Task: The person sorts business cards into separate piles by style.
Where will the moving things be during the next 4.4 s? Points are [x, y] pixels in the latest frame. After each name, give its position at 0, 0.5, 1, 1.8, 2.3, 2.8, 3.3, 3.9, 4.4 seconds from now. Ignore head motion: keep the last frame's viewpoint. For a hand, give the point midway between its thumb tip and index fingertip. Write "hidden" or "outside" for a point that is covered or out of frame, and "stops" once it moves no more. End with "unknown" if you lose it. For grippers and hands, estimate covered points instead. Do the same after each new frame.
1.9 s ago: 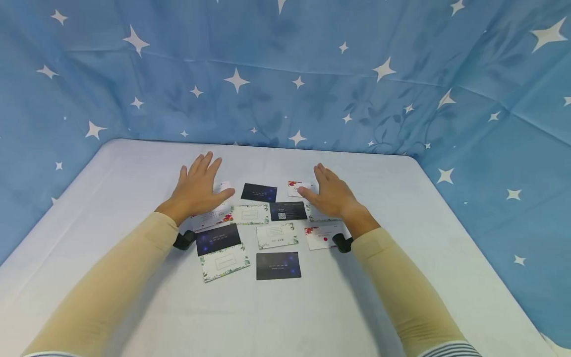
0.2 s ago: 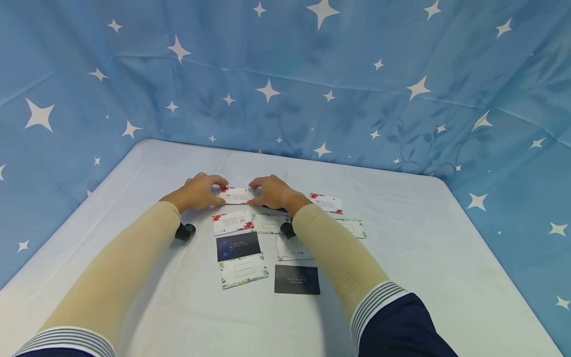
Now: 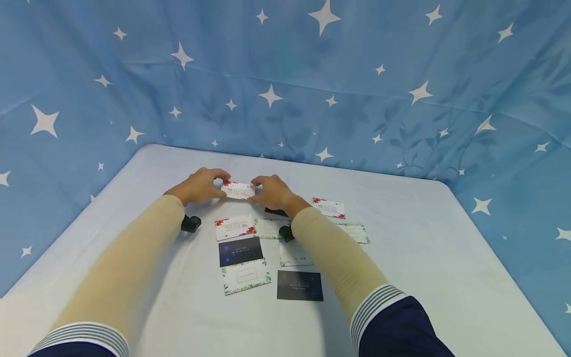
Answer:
white business card with red flowers: [328, 208] [328, 208] [328, 208] [328, 208] [328, 208] [331, 205] [331, 202] [286, 185] [254, 185]
left hand: [232, 187] [232, 182] [231, 182] [307, 186] [323, 202] [322, 203] [321, 198] [275, 182] [242, 182]
right hand: [254, 190] [253, 186] [252, 185] [332, 192] [348, 207] [348, 206] [346, 203] [302, 187] [269, 185]

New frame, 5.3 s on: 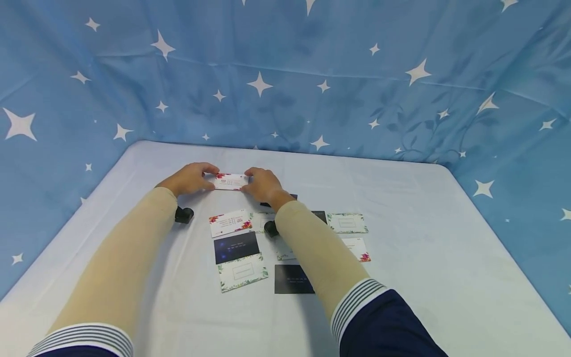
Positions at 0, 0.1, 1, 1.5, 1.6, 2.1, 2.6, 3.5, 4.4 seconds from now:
white business card with red flowers: [230, 223] [230, 223] [230, 223] [230, 223] [230, 223] [230, 226] [230, 224] [227, 196] [229, 179]
left hand: [220, 179] [219, 180] [222, 181] [227, 217] [226, 223] [223, 228] [220, 222] [218, 191] [220, 175]
right hand: [246, 181] [246, 181] [247, 184] [248, 216] [247, 218] [247, 219] [246, 219] [248, 192] [248, 178]

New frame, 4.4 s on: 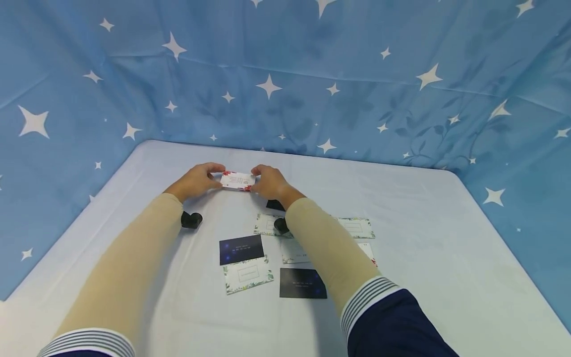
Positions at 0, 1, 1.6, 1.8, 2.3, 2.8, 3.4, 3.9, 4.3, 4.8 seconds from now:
white business card with red flowers and red dot: [366, 252] [366, 252] [366, 252] [366, 252] [366, 252] [371, 264] [367, 261] [365, 264] [362, 257] [336, 230]
left hand: [227, 176] [227, 178] [260, 186] [283, 206] [343, 246] [351, 255] [348, 253] [347, 253] [346, 254] [322, 223]
right hand: [255, 180] [254, 180] [296, 188] [314, 205] [366, 244] [375, 255] [374, 252] [373, 259] [374, 252] [357, 231]

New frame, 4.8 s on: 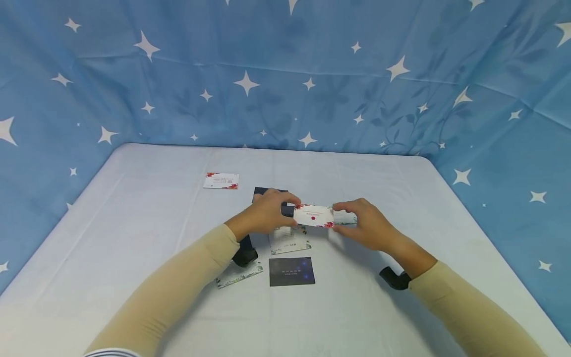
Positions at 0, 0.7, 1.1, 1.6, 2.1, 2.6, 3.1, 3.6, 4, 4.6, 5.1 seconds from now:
white business card with red flowers and red dot: [313, 215] [253, 185] [230, 176] [221, 178] [220, 178] [217, 178] stops
left hand: [304, 214] [244, 185] [222, 177] [211, 178] [209, 179] [210, 180] [219, 175] [261, 192] stops
right hand: [338, 219] [276, 186] [251, 176] [239, 177] [239, 179] [239, 180] [250, 171] [282, 194] stops

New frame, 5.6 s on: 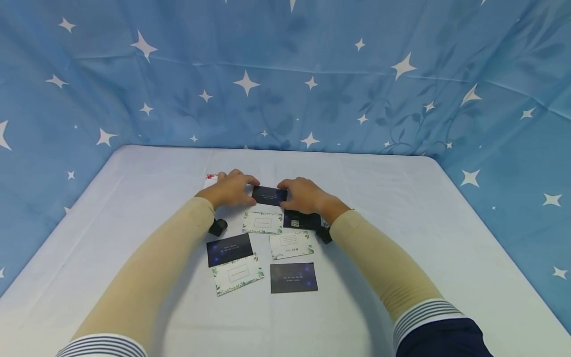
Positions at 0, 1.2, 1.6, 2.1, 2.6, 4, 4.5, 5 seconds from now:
dark navy business card: [269, 196] [270, 195] [271, 191] [263, 182] [261, 183] [266, 185] [266, 185] hidden
dark business card with QR code: [302, 220] [302, 220] [302, 220] [302, 220] [302, 220] [303, 218] [287, 194] [264, 183]
left hand: [262, 195] [263, 192] [263, 188] [257, 182] [254, 182] [298, 217] [281, 193] [258, 182]
right hand: [282, 195] [285, 193] [284, 192] [278, 184] [275, 182] [318, 220] [302, 194] [279, 182]

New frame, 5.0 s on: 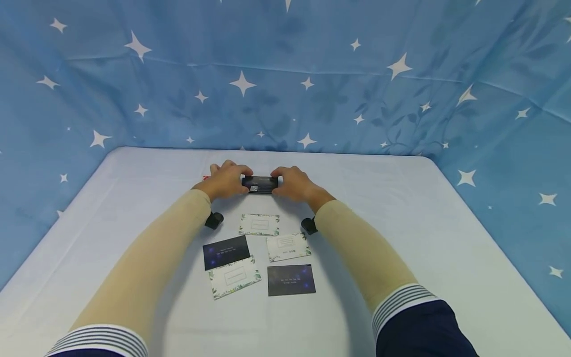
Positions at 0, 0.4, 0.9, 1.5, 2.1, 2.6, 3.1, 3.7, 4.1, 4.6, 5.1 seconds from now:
dark navy business card: [227, 252] [227, 252] [227, 252] [227, 252] [224, 252] [227, 251] [226, 250] [235, 224] [256, 188] stops
left hand: [255, 183] [251, 183] [251, 182] [228, 220] [216, 250] [214, 249] [214, 252] [224, 225] [247, 189] [250, 184] [250, 182]
right hand: [276, 183] [273, 183] [272, 184] [250, 216] [237, 248] [239, 249] [239, 250] [252, 222] [271, 190] [272, 185] [272, 184]

